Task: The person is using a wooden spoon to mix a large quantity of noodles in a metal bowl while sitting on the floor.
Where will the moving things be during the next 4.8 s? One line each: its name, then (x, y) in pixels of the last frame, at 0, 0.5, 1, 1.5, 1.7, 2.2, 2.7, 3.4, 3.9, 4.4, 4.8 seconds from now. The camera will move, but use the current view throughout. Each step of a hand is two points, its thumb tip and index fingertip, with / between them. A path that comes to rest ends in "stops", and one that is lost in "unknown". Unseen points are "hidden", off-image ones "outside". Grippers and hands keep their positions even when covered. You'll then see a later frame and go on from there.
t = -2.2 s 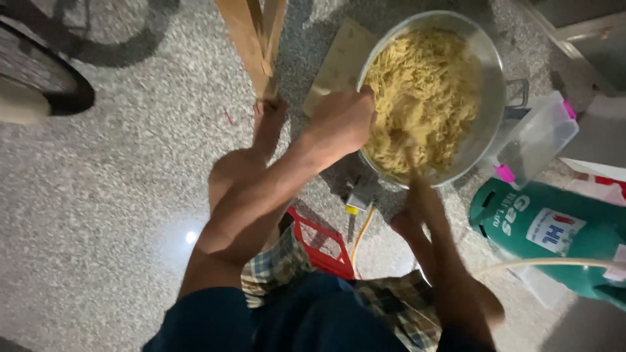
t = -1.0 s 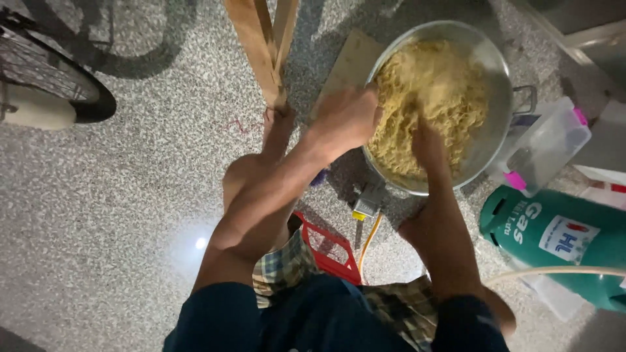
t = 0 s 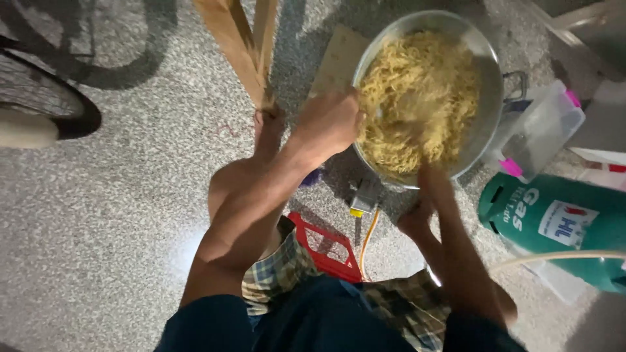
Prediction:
wooden spoon: (421, 152) (416, 156) (416, 161) (467, 151) (423, 153) (430, 175) (410, 175) (404, 148) (411, 170) (415, 168) (404, 131)
left hand: (362, 121)/(350, 118) (363, 113)/(351, 109) (364, 109)/(351, 100) (370, 109)/(358, 101) (370, 119)/(357, 104) (365, 121)/(354, 117) (376, 120)/(363, 114) (368, 118)/(354, 111) (363, 121)/(352, 113) (366, 118)/(356, 111) (366, 114)/(355, 96)
right hand: (416, 174)/(421, 155) (418, 180)/(419, 163) (416, 193)/(416, 174) (460, 173)/(468, 165) (423, 176)/(421, 166) (421, 196)/(425, 170) (413, 194)/(421, 167) (408, 170)/(403, 157) (402, 202)/(407, 170) (417, 207)/(419, 158) (408, 154)/(413, 130)

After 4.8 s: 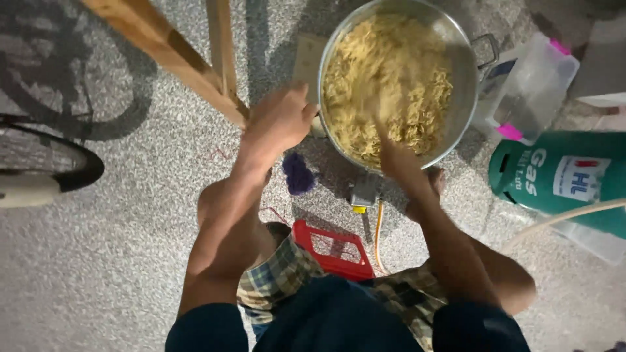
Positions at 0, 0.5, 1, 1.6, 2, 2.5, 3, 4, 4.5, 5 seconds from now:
wooden spoon: (378, 122) (377, 104) (384, 102) (368, 111) (367, 124) (396, 90) (386, 93) (364, 114) (381, 145) (386, 160)
left hand: (317, 114)/(307, 99) (324, 112)/(312, 95) (325, 118)/(309, 98) (358, 135)/(348, 132) (365, 150)/(369, 119) (383, 111)/(390, 95) (352, 110)/(387, 86) (334, 138)/(355, 118) (364, 169)/(392, 140) (360, 183)/(391, 151)
right hand: (387, 144)/(387, 119) (384, 133)/(381, 105) (388, 133)/(388, 94) (368, 136)/(375, 139) (436, 177)/(431, 159) (512, 179)/(511, 160) (549, 195)/(537, 181) (587, 212)/(585, 238) (586, 207)/(576, 228) (579, 209)/(574, 230)

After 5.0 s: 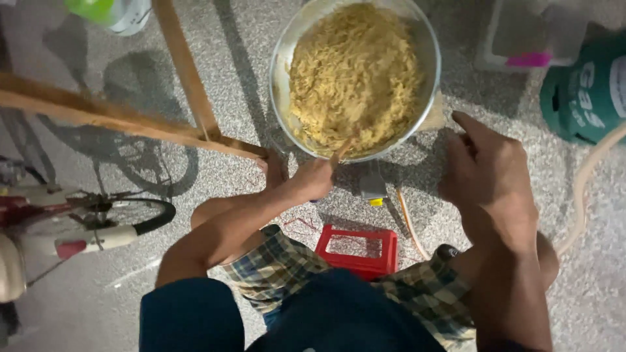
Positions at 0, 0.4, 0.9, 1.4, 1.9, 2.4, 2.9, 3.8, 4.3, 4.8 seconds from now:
wooden spoon: (343, 149) (375, 99) (362, 85) (333, 76) (331, 77) (302, 82) (331, 128) (347, 130) (363, 110) (376, 92)
left hand: (322, 177)/(348, 138) (370, 114)/(387, 75) (356, 116)/(360, 75) (323, 101)/(335, 72) (318, 101)/(329, 70) (286, 119)/(290, 121) (302, 152)/(326, 121) (322, 155)/(348, 120) (365, 113)/(375, 88) (370, 117)/(381, 66)
right hand: (459, 143)/(455, 169) (445, 140)/(433, 138) (438, 145)/(436, 164) (433, 147)/(436, 170) (431, 149)/(426, 154) (432, 154)/(433, 164) (421, 162)/(418, 138) (428, 158)/(431, 153) (424, 155)/(428, 143) (432, 149)/(423, 140)

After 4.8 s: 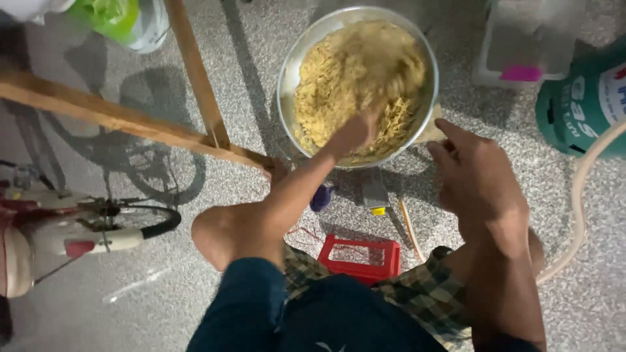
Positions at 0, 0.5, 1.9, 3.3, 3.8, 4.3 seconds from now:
wooden spoon: (379, 103) (364, 84) (313, 126) (324, 100) (354, 87) (340, 90)
left hand: (373, 127)/(383, 79) (355, 117)/(359, 76) (299, 155)/(320, 117) (296, 130)/(321, 95) (349, 107)/(355, 68) (343, 114)/(343, 121)
right hand: (432, 148)/(423, 142) (430, 154)/(438, 166) (429, 163)/(431, 148) (423, 159)/(427, 166) (425, 154)/(427, 161) (433, 160)/(440, 171)

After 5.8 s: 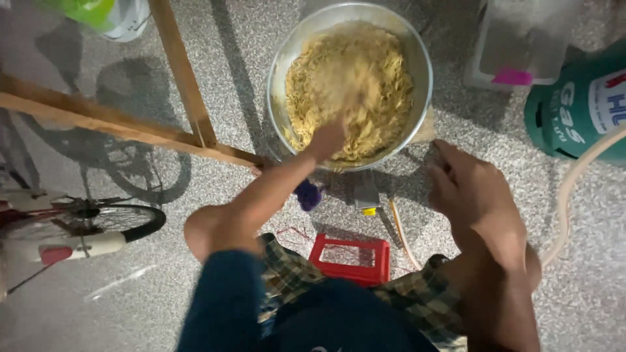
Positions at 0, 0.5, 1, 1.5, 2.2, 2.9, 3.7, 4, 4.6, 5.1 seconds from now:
wooden spoon: (347, 110) (362, 145) (364, 119) (356, 116) (308, 98) (327, 158) (341, 158) (361, 106) (340, 131) (336, 123)
left hand: (340, 140)/(349, 105) (363, 194)/(358, 191) (259, 118)/(257, 116) (237, 119)/(245, 117) (241, 119)/(249, 121) (239, 121)/(247, 130) (251, 123)/(250, 111) (250, 121)/(257, 131) (235, 126)/(245, 128) (240, 126)/(241, 118)
right hand: (431, 172)/(435, 175) (358, 172)/(356, 173) (375, 148)/(371, 130) (360, 120)/(374, 137) (323, 111)/(302, 82) (348, 179)/(319, 148) (370, 196)/(335, 157) (368, 128)/(368, 119) (361, 152)/(349, 129) (344, 153)/(334, 128)

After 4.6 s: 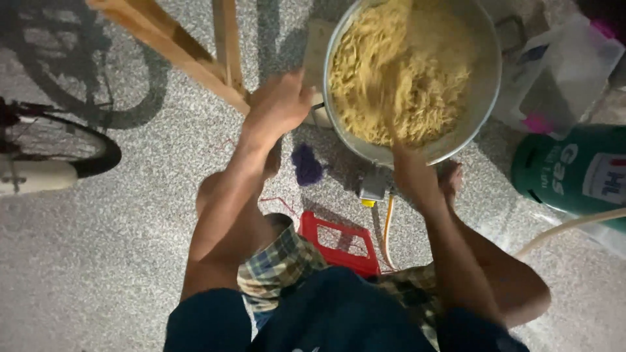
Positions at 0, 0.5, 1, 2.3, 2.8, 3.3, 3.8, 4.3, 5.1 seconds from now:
wooden spoon: (388, 122) (391, 113) (427, 86) (414, 155) (437, 155) (444, 151) (436, 135) (404, 88) (417, 134)
left hand: (311, 85)/(313, 89) (324, 90)/(313, 75) (329, 92)/(318, 78) (316, 99)/(302, 85) (325, 99)/(314, 82) (329, 99)/(318, 87) (327, 102)/(316, 96) (323, 97)/(313, 90) (310, 101)/(299, 85)
right hand: (403, 150)/(400, 124) (389, 147)/(387, 117) (429, 117)/(429, 95) (428, 185)/(421, 172) (427, 199)/(430, 157) (443, 177)/(440, 165) (430, 157)/(428, 117) (410, 123)/(407, 112) (427, 167)/(416, 138)

